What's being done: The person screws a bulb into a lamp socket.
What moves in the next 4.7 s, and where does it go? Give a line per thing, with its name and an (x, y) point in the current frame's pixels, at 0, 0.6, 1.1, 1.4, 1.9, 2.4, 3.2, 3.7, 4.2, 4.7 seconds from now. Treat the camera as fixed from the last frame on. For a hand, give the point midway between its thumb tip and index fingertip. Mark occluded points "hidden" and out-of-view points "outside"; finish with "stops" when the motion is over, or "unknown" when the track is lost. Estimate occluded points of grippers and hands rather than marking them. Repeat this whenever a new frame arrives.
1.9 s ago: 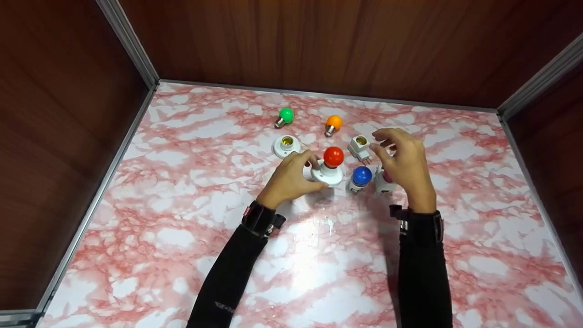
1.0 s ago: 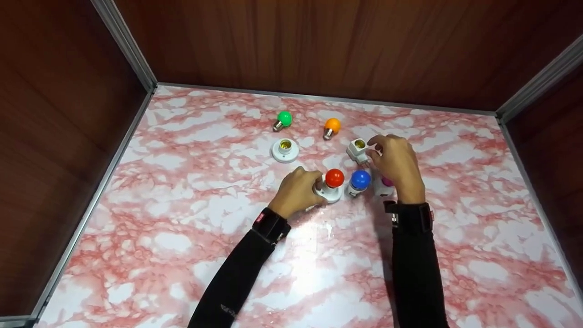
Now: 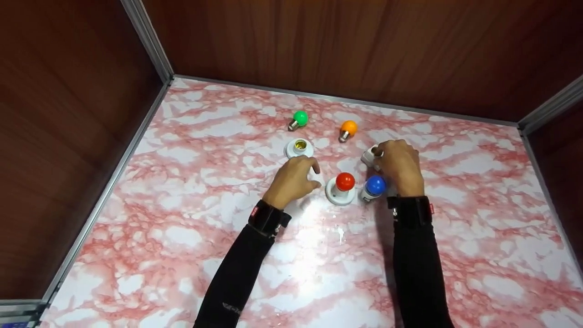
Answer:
white plug socket with red switch: (371, 157) (376, 148) (386, 145) (390, 149) (399, 151) (408, 156) (412, 159) (408, 156) (417, 157) (418, 152)
green bulb: (300, 119) (300, 119) (300, 119) (300, 119) (300, 119) (302, 127) (284, 125) (287, 119) (291, 121) (292, 127)
left hand: (324, 177) (309, 162) (306, 155) (308, 139) (321, 121) (314, 124) (295, 123) (302, 113) (302, 111) (301, 118)
right hand: (378, 153) (385, 145) (394, 147) (400, 151) (412, 154) (424, 158) (426, 157) (413, 146) (403, 151) (416, 148)

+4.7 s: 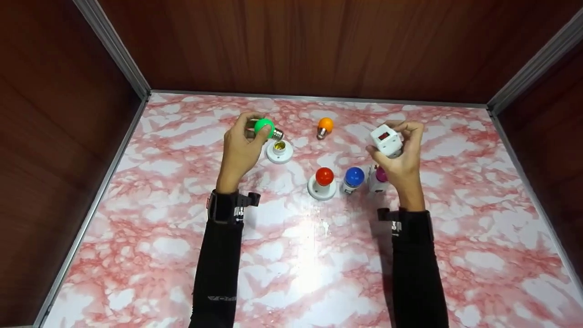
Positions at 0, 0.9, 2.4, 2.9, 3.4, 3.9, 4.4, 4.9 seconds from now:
white plug socket with red switch: (386, 139) (362, 137) (337, 145) stops
green bulb: (265, 128) (288, 132) (311, 142) stops
left hand: (273, 119) (296, 126) (318, 136) stops
right hand: (385, 136) (369, 128) (345, 142) stops

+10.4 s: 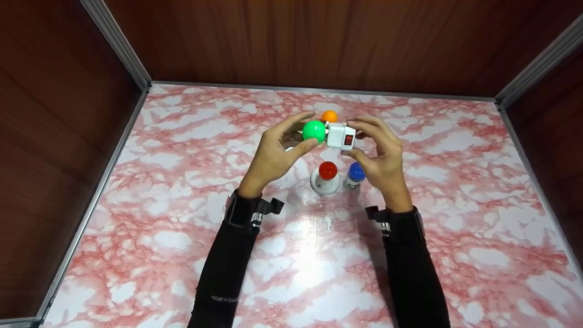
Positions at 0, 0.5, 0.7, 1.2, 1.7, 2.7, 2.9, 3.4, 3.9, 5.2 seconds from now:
white plug socket with red switch: (341, 137) (338, 136) (338, 136) (338, 137) (333, 137) (324, 148) (321, 150) (312, 160) (297, 169) (287, 189)
green bulb: (314, 132) (311, 133) (311, 132) (311, 132) (311, 129) (310, 136) (310, 136) (313, 145) (302, 158) (289, 177)
round white lamp socket: hidden hidden hidden hidden hidden hidden hidden (281, 146) (281, 146) (272, 156)
left hand: (320, 125) (320, 125) (320, 126) (320, 126) (320, 123) (319, 129) (307, 122) (293, 140) (286, 153) (274, 162)
right hand: (349, 135) (348, 135) (347, 135) (346, 134) (345, 137) (326, 143) (324, 146) (316, 154) (304, 163) (296, 180)

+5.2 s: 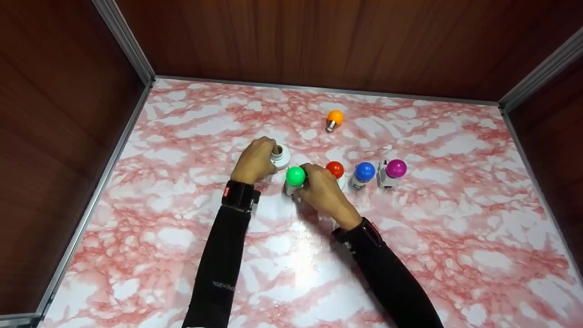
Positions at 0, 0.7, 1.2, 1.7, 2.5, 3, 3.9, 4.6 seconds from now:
round white lamp socket: (280, 155) (281, 154) (280, 148) (280, 135) (288, 132) (282, 128) stops
orange bulb: (334, 118) (334, 118) (334, 118) (334, 118) (334, 118) (334, 118) (340, 125) (360, 119)
left hand: (280, 161) (287, 150) (286, 147) (286, 135) (294, 130) (291, 126) (291, 126) (297, 127)
right hand: (302, 180) (339, 141) (347, 128) (352, 124) (369, 116) (344, 113) (340, 127) (362, 117)

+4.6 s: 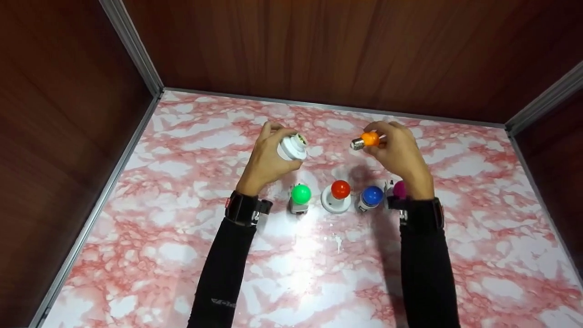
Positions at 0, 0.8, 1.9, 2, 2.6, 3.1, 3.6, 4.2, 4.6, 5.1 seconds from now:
round white lamp socket: (293, 147) (307, 140) (316, 147) (317, 148) (323, 150) (326, 151) stops
orange bulb: (368, 139) (375, 141) (360, 149) (358, 152) (352, 155) (352, 155) (352, 153) (353, 153) (353, 152) (355, 158)
left hand: (304, 145) (308, 136) (318, 131) (317, 132) (324, 136) (328, 141) (330, 148) (332, 151) (326, 143) (326, 143)
right hand: (370, 137) (377, 138) (365, 149) (363, 150) (356, 155) (355, 154) (357, 150) (358, 147) (359, 151) (358, 157)

